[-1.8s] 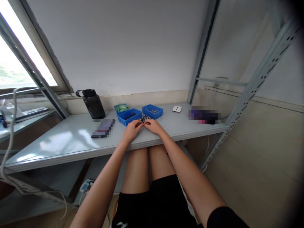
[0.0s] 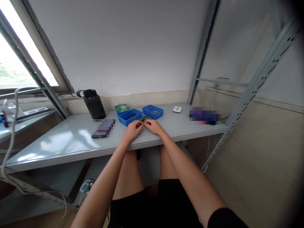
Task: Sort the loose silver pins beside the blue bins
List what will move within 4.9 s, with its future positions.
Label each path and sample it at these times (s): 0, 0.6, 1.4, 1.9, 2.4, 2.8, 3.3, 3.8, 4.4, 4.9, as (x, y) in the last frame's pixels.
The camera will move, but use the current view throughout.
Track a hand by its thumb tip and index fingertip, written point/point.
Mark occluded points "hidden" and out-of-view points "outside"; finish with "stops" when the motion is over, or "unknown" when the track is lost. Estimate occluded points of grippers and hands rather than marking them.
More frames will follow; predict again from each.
right hand: (145, 124)/(144, 126) (143, 124)/(143, 126) (146, 122)/(146, 125) (147, 121)/(146, 124) (144, 123)/(145, 125) (147, 120)/(146, 120) (151, 117)/(152, 112) stops

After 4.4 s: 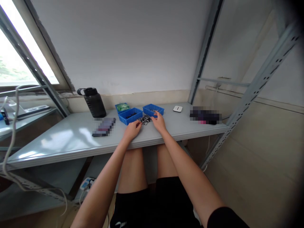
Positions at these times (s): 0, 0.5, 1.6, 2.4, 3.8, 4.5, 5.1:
right hand: (152, 117)/(154, 111) (152, 117)/(154, 111) (145, 126)/(144, 124) stops

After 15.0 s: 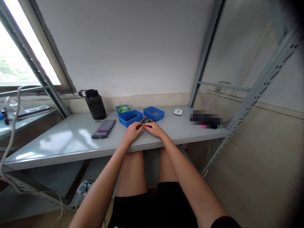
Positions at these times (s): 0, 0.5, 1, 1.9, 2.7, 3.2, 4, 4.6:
left hand: (144, 126)/(143, 127) (144, 126)/(142, 126) (144, 127)/(143, 127) (143, 127)/(142, 126) (131, 116)/(129, 113) (136, 128)/(134, 127) (142, 123)/(141, 122) (145, 125)/(144, 125)
right hand: (145, 127)/(141, 128) (144, 125)/(142, 126) (145, 125)/(144, 127) (145, 125)/(144, 128) (147, 124)/(146, 122) (147, 124)/(145, 126) (146, 124)/(145, 126) (146, 125)/(145, 123)

